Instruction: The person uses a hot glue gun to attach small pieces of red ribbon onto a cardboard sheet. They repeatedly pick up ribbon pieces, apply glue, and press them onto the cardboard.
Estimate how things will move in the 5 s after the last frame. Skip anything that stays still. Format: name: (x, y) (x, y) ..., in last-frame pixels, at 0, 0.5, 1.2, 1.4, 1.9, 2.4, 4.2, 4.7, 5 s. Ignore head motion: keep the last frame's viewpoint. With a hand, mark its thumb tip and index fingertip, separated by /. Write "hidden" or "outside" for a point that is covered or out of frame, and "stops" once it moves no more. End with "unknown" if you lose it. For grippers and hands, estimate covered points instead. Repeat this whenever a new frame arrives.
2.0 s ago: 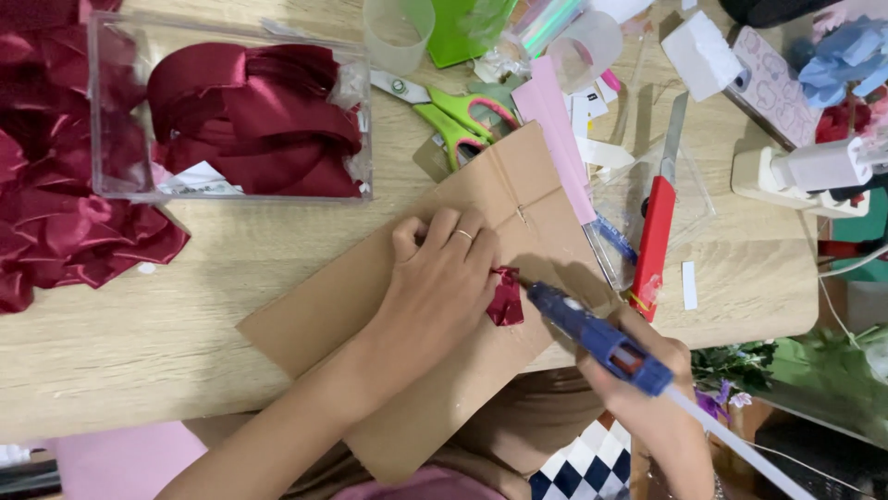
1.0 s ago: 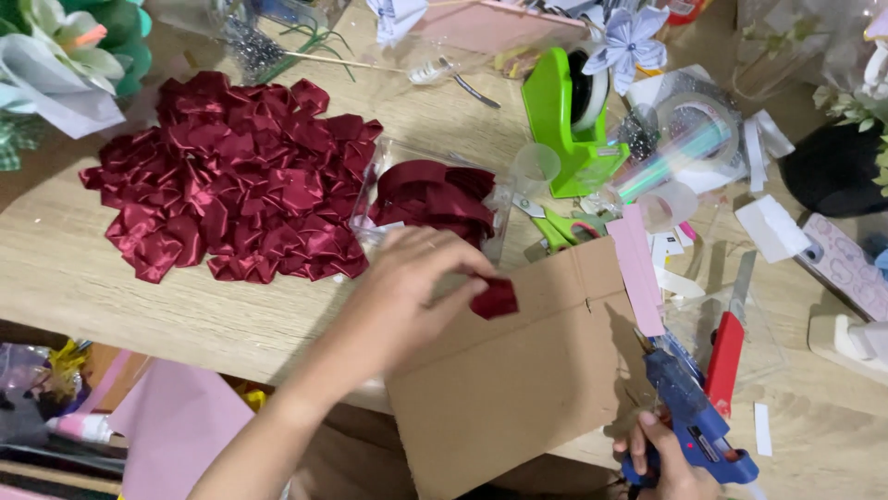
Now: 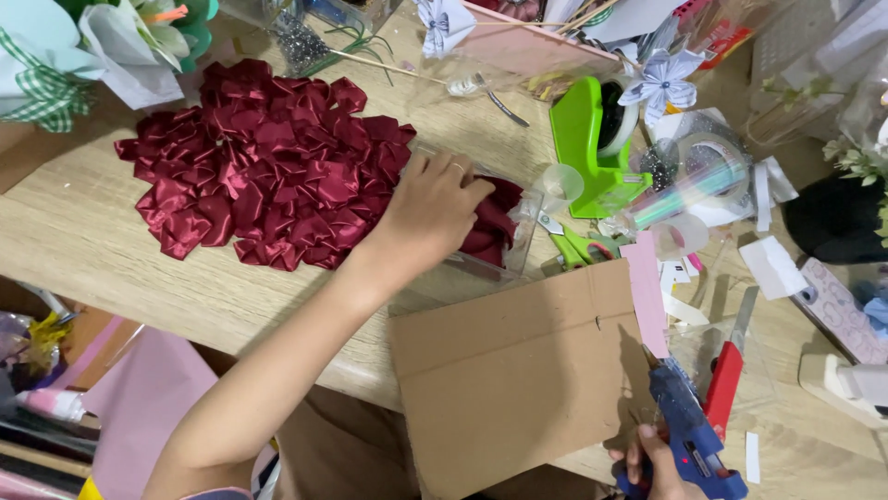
blue hot glue gun: (688, 428) (679, 424) (665, 432) (661, 436) (665, 434) (659, 430) (642, 358) stops
red satin ribbon strip: hidden hidden (567, 405) (584, 407) (562, 361) (556, 366) stops
left hand: (464, 206)/(484, 192) (480, 201)/(485, 204) (581, 376)/(560, 310) (583, 414)/(584, 392) (573, 411)/(573, 356) (567, 418)/(561, 359) unknown
right hand: (642, 425)/(647, 440) (640, 419)/(640, 434) (633, 421)/(633, 429) stops

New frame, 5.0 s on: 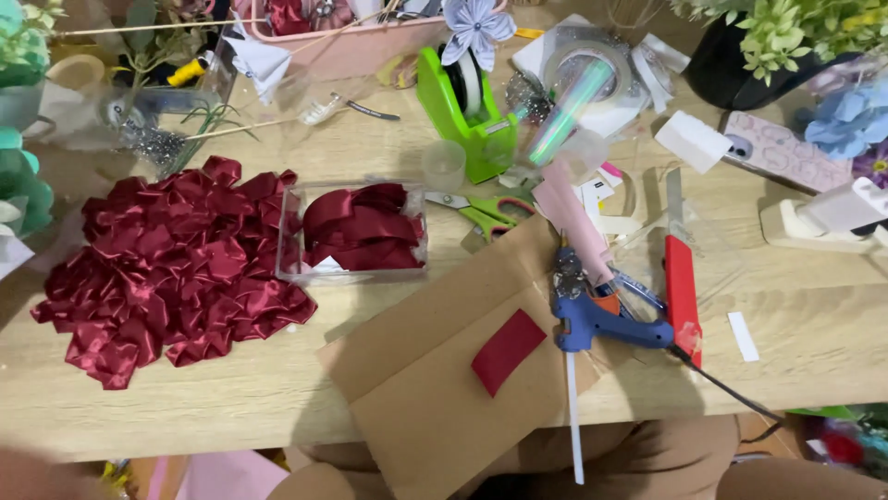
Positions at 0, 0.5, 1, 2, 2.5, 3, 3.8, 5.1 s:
blue hot glue gun: (583, 314) (583, 314) (592, 340) (609, 400) (614, 423) (606, 421) (647, 446) (610, 460)
red satin ribbon strip: (508, 351) (517, 370) (527, 369) (543, 394) (553, 417) (557, 433) (562, 430) (541, 373)

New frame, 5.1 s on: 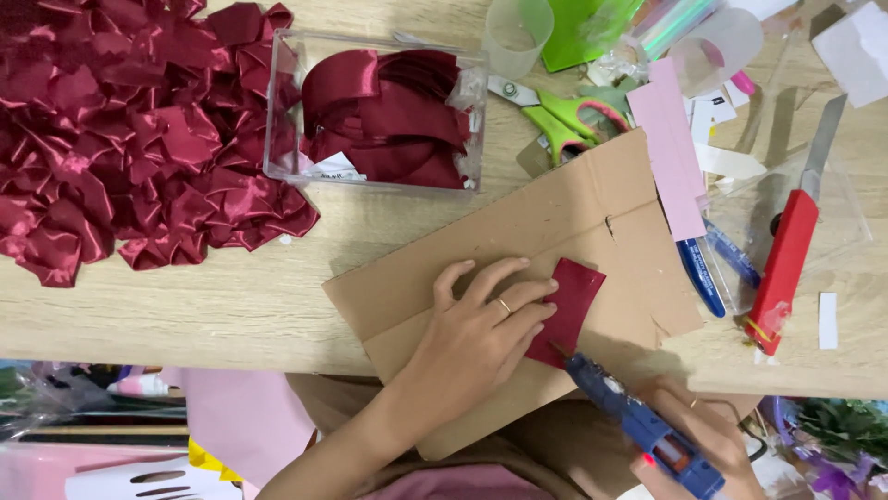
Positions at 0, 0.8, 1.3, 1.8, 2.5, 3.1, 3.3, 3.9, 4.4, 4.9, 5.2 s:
blue hot glue gun: (638, 421) (630, 425) (668, 428) (667, 430) (666, 433) (662, 431) (663, 432) (681, 422) (656, 408) (661, 405) (694, 407)
left hand: (534, 317)/(548, 312) (529, 316)/(541, 312) (522, 315)/(549, 320) (508, 317)/(547, 319) (526, 330)/(543, 314) (532, 319)/(526, 329) (535, 311)/(526, 328) (538, 309)/(531, 323) (536, 321)/(533, 354) (540, 343)/(547, 360) (535, 333)/(543, 358)
right hand: (625, 437)/(622, 413) (622, 442)/(616, 427) (672, 453)/(642, 417) (659, 445)/(660, 462) (667, 455)/(657, 453) (659, 454)/(643, 442) (656, 452)/(644, 439) (670, 445)/(659, 418) (647, 431)/(656, 427) (670, 443)/(673, 425) (689, 443)/(685, 421)

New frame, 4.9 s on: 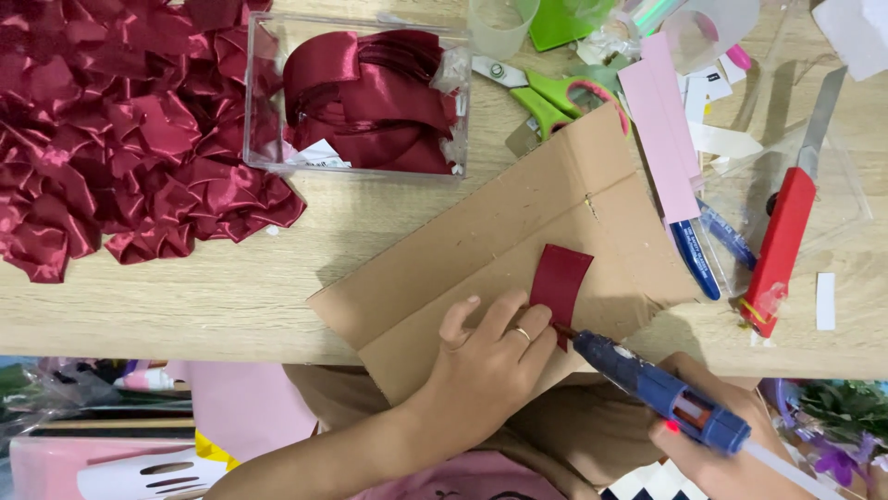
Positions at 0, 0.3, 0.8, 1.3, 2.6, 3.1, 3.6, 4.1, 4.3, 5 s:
blue hot glue gun: (656, 389) (690, 390) (671, 412) (663, 398) (662, 388) (652, 384) (658, 379) (656, 386) (649, 384) (659, 394)
red satin ribbon strip: (558, 289) (556, 289) (555, 287) (554, 285) (560, 292) (562, 293) (563, 296) (568, 301) (570, 298) (582, 312)
left hand: (530, 329)/(537, 346) (525, 319)/(533, 344) (522, 311)/(528, 343) (521, 310)/(529, 340) (545, 318)/(524, 297) (546, 322)/(533, 280) (549, 333)/(539, 260) (551, 339)/(542, 260) (552, 339)/(543, 258) (543, 334)/(544, 264)
right hand: (665, 427)/(668, 409) (685, 427)/(681, 405) (675, 442)/(659, 416) (665, 431)/(657, 417) (655, 417)/(673, 414) (638, 416)/(643, 393) (634, 402)/(624, 406) (642, 410)/(610, 448) (638, 407)/(603, 451) (639, 415)/(639, 455)

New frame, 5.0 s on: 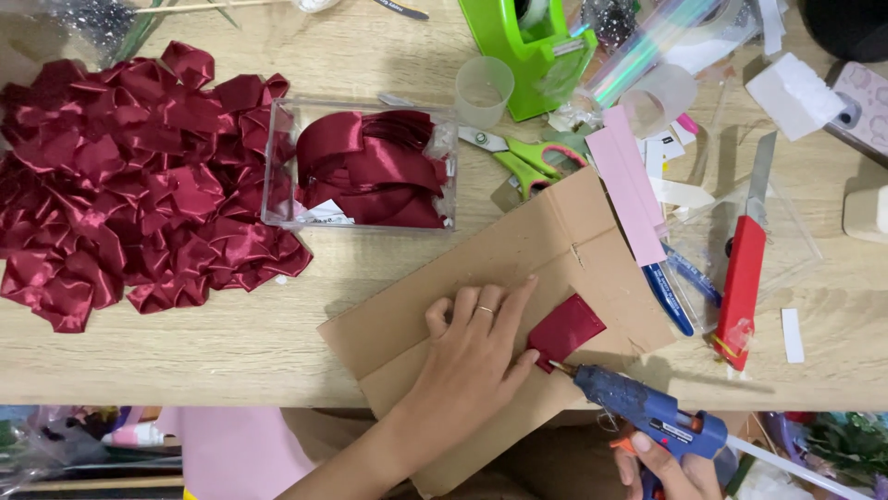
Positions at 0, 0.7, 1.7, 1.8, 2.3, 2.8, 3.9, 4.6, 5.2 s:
blue hot glue gun: (645, 411) (637, 404) (647, 410) (640, 410) (638, 406) (641, 410) (675, 413) (674, 406) (657, 399)
red satin ribbon strip: (565, 329) (563, 327) (558, 330) (558, 330) (558, 331) (556, 333) (551, 329) stops
left hand: (531, 351)/(529, 286) (528, 348)/(525, 284) (526, 349)/(522, 285) (525, 350)/(522, 287) (524, 351)/(521, 287) (523, 350)/(520, 286) (518, 350)/(521, 293) (535, 366)/(527, 345) (534, 371)/(527, 336)
right hand: (628, 432)/(631, 473) (620, 421)/(616, 451) (633, 431)/(633, 463) (627, 430)/(627, 455) (626, 425)/(624, 449) (632, 430)/(612, 405) (663, 437)/(644, 461) (660, 428)/(650, 472) (636, 418)/(637, 443)

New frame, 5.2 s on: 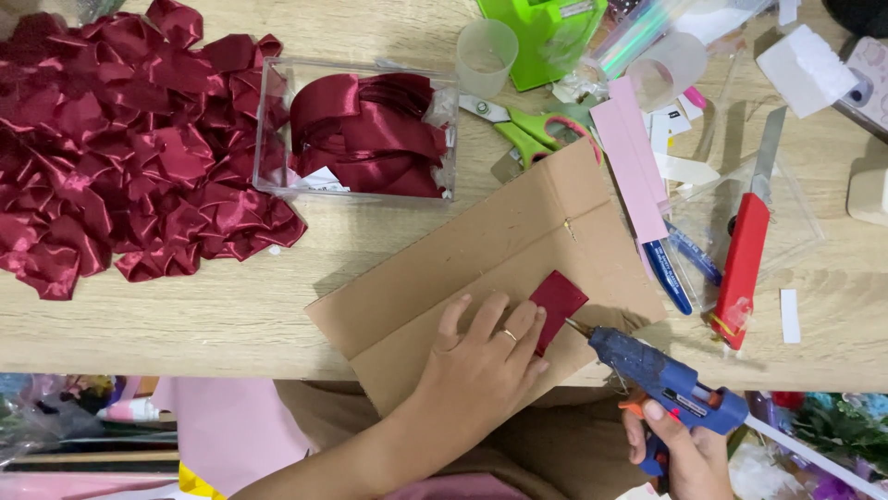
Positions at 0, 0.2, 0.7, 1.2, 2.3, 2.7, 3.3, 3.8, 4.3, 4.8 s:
blue hot glue gun: (663, 379) (658, 377) (652, 373) (638, 374) (660, 378) (646, 374) (645, 371) (644, 371) (645, 377) (631, 384)
red satin ribbon strip: (555, 306) (555, 305) (553, 307) (550, 311) (550, 319) (548, 322) (547, 316) (552, 315) (548, 314) (555, 318)
left hand: (542, 349)/(536, 314) (545, 354)/(537, 314) (545, 356)/(536, 315) (533, 304)/(540, 256) (524, 294)/(532, 304) (527, 296)/(533, 307) (536, 338)/(535, 306) (514, 328)/(537, 285) (541, 325)/(532, 293) (536, 285)/(550, 294)
right hand: (642, 398)/(641, 423) (636, 396)/(640, 413) (631, 388)/(628, 406) (615, 387)/(613, 413) (637, 393)/(632, 407) (621, 386)/(622, 410) (622, 385)/(615, 395) (621, 385)/(616, 400) (622, 388)/(617, 410) (610, 401)/(619, 400)

